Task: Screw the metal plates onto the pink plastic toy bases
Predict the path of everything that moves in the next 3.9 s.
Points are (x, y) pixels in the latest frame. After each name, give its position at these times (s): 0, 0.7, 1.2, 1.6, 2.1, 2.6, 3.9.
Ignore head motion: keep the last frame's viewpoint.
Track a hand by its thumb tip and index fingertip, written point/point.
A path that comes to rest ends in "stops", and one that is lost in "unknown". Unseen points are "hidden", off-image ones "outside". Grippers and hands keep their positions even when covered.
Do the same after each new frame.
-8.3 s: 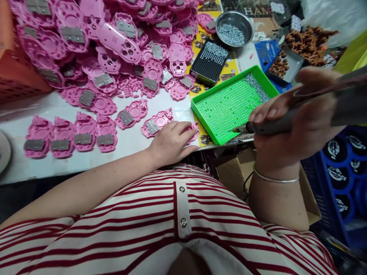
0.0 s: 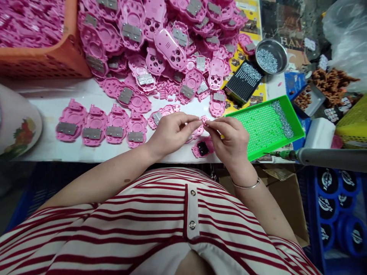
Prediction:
grey electric screwdriver: (333, 158) (333, 158) (333, 158) (333, 158) (333, 158) (337, 159) (310, 137)
pink toy base with metal plate: (197, 131) (195, 128) (195, 128) (196, 127) (198, 129) (208, 132) (212, 131)
left hand: (203, 120)/(201, 126) (196, 138)/(192, 133) (196, 138)/(191, 134) (195, 138)/(191, 134) (202, 137)/(202, 119) (213, 143)/(212, 128) (216, 150)/(214, 132)
right hand: (205, 127)/(204, 123) (203, 128)/(200, 124) (204, 128)/(201, 127) (203, 130)/(200, 124) (219, 137)/(218, 123) (354, 154)/outside (272, 125)/(271, 119)

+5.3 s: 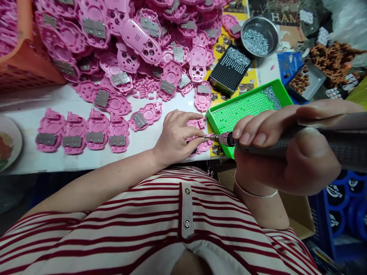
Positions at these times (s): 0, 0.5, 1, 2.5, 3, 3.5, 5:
grey electric screwdriver: (295, 144) (298, 146) (301, 150) hidden hidden (297, 108) hidden
left hand: (208, 135)/(205, 137) (204, 137)/(204, 137) (206, 139)/(204, 141) (200, 131)/(201, 132) stops

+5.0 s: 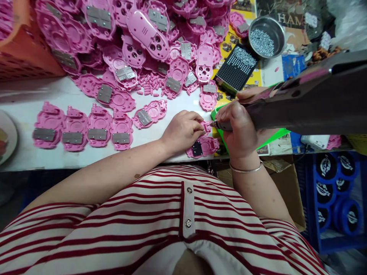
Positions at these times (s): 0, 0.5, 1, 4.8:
grey electric screwdriver: hidden hidden (316, 119) (362, 149)

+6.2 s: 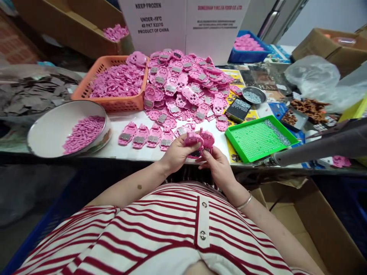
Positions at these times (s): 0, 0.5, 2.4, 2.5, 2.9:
pink toy base with metal plate: (206, 141) (200, 146) hidden hidden hidden
left hand: (203, 142)/(200, 138) (207, 150)/(208, 142) (182, 143)/(180, 128) (183, 143)/(182, 127) (190, 138)/(187, 122)

